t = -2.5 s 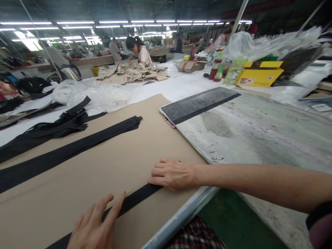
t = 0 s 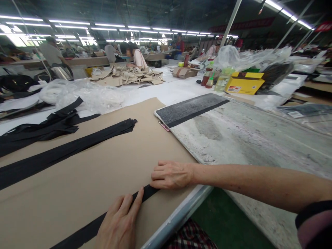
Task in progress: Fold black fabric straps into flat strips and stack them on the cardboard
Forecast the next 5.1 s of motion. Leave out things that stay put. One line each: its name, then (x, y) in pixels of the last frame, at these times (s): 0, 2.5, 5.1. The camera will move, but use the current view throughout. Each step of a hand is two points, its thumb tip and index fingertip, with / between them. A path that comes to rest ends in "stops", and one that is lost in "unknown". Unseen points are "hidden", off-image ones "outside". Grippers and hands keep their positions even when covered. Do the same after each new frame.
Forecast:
black fabric strap: (96, 227) (107, 221) (38, 160)
right hand: (157, 187)/(158, 186) (172, 185)/(162, 181) (112, 130)/(107, 128)

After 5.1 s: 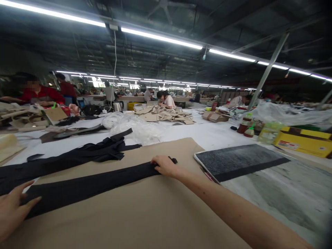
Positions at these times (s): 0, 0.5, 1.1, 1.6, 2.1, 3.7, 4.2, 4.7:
black fabric strap: (96, 184) (139, 173) hidden hidden hidden hidden hidden hidden
black fabric strap: (255, 168) (255, 168) (255, 168) (258, 169) (246, 170) outside outside outside
right hand: (158, 167)/(153, 164) (166, 170)/(161, 165) (226, 179)/(221, 176) (228, 177)/(226, 178) (313, 168)/(309, 167) outside outside (233, 236)/(222, 232)

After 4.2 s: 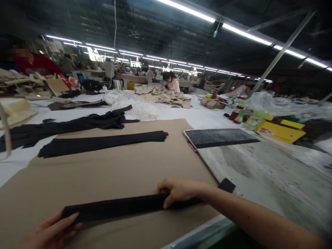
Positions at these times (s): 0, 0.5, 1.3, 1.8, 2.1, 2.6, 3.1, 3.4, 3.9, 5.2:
black fabric strap: (150, 203) (143, 198) (131, 197) (130, 196) (131, 195) (130, 197) (128, 196) (126, 196) (125, 195) (133, 193)
right hand: (167, 212)/(159, 202) (195, 173)/(189, 172) (37, 240)/(33, 239) (28, 239)/(20, 240) (26, 236)/(17, 240) (28, 236)/(12, 246) (24, 244)/outside (23, 246)/outside (22, 246)/outside (56, 233)/(54, 233)

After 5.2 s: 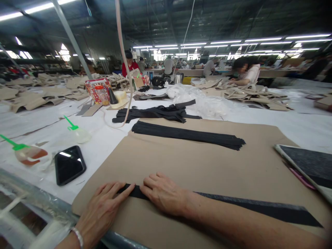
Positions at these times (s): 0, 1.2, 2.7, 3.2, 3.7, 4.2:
black fabric strap: (210, 201) (209, 202) (201, 209) (203, 210) (195, 205) (195, 204)
left hand: (115, 196)/(135, 184) (146, 201)/(158, 189) (177, 227)/(187, 210) (174, 224)/(188, 208) (176, 227)/(180, 209) (175, 226)/(181, 209)
right hand: (146, 194)/(144, 193) (167, 199)/(166, 197) (204, 210)/(202, 209) (192, 192)/(193, 196) (181, 195)/(181, 197) (190, 186)/(188, 182)

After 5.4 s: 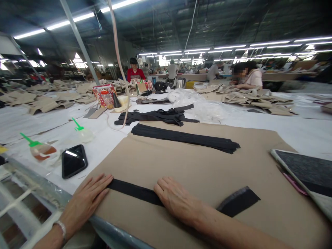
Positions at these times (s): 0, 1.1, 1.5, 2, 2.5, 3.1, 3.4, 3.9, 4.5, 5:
black fabric strap: (174, 202) (170, 210) (169, 210) (167, 210) (166, 208) (173, 213) (176, 211) stops
left hand: (109, 192)/(114, 177) (138, 198)/(148, 191) (138, 199)/(148, 191) (133, 201)/(154, 193) (119, 197)/(136, 186) (152, 212)/(164, 199) (146, 212)/(157, 196) (144, 209)/(157, 196) (146, 206)/(161, 196) (144, 204)/(167, 197)
right hand: (163, 193)/(160, 197) (169, 205)/(168, 206) (168, 209)/(166, 208) (169, 211)/(163, 206) (169, 212)/(168, 211) (182, 212)/(178, 210) (223, 236)/(215, 218) (248, 242)/(239, 227) (197, 217)/(196, 220) (201, 221)/(193, 217)

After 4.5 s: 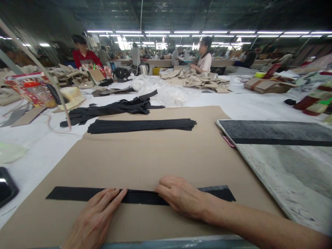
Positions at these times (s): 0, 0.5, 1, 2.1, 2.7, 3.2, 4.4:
black fabric strap: (143, 197) (143, 196) (145, 196) (144, 198) (144, 197) (139, 197) (158, 198)
left hand: (110, 207)/(126, 190) (108, 206)/(133, 189) (116, 201)/(147, 189) (148, 204)/(158, 191) (144, 205)/(163, 190) (142, 205)/(170, 192) (172, 203)/(188, 192)
right hand: (161, 194)/(161, 197) (164, 196)/(159, 195) (164, 198)/(158, 195) (168, 196)/(169, 197) (177, 199)/(177, 199) (187, 199)/(186, 198) (208, 201)/(207, 201)

